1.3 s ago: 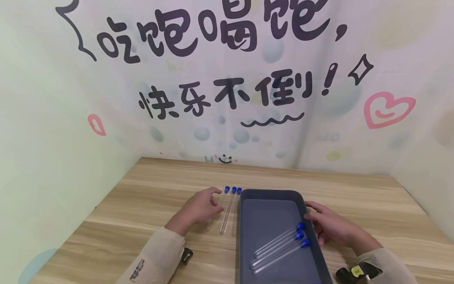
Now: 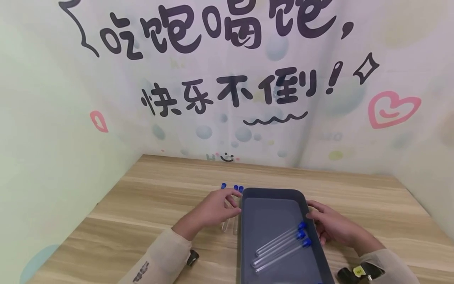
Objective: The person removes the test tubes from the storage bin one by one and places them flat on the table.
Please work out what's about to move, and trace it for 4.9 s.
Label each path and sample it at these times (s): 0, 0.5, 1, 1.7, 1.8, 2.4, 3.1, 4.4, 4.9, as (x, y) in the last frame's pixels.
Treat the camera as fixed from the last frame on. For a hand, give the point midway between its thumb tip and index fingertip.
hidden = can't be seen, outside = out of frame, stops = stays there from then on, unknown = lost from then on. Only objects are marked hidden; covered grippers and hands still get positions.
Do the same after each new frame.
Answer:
left hand: (241, 204) (257, 212) (273, 222) (279, 236) (279, 238) (277, 244) (276, 247) stops

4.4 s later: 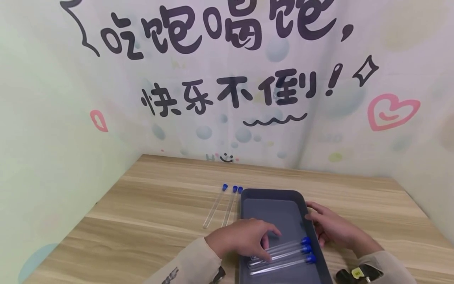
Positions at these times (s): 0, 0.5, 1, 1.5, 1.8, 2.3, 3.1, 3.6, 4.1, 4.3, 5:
clear test tube with blue cap: (281, 247) (280, 247) (280, 249) (281, 242) (281, 240) (283, 234) (283, 228) (282, 225) (281, 222) (280, 219) (274, 208)
left hand: (276, 248) (275, 249) (275, 248) (273, 241) (273, 239) (274, 231) (273, 227) (272, 222) (272, 220) (272, 218) (267, 211)

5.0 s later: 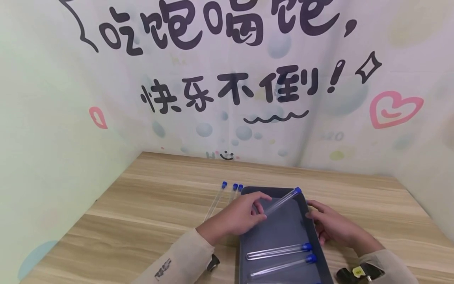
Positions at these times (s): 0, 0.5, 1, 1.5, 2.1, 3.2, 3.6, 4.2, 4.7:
clear test tube with blue cap: (275, 206) (268, 196) (250, 192) (227, 193) (218, 200) (222, 205) stops
left hand: (268, 209) (260, 202) (244, 195) (223, 193) (216, 197) (219, 203) (221, 201) (227, 199) (240, 203)

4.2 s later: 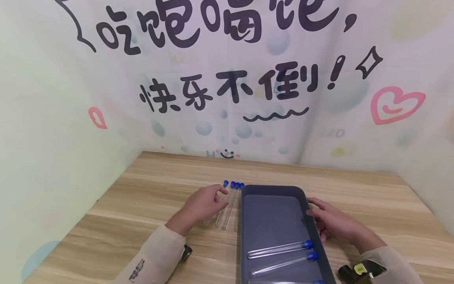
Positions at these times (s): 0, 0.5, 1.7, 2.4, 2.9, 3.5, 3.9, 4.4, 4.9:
left hand: (227, 198) (240, 202) (274, 230) (275, 246) (274, 248) (276, 244) (276, 247) (277, 243) (276, 241)

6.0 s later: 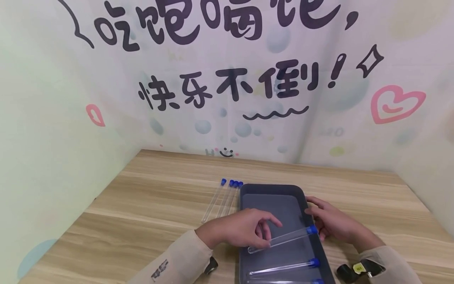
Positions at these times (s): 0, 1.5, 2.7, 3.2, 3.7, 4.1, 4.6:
clear test tube with blue cap: (282, 240) (278, 235) (277, 237) (277, 236) (277, 234) (277, 231) (276, 228)
left hand: (275, 236) (270, 232) (270, 234) (270, 233) (270, 231) (269, 228) (268, 226)

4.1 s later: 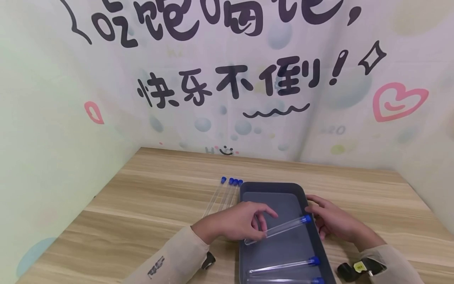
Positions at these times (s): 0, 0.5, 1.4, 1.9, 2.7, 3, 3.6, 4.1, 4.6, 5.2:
clear test tube with blue cap: (277, 230) (276, 227) (259, 199) (247, 190) (229, 193) (226, 194) (226, 198) stops
left hand: (270, 227) (269, 225) (253, 198) (241, 189) (227, 190) (226, 191) (226, 196) stops

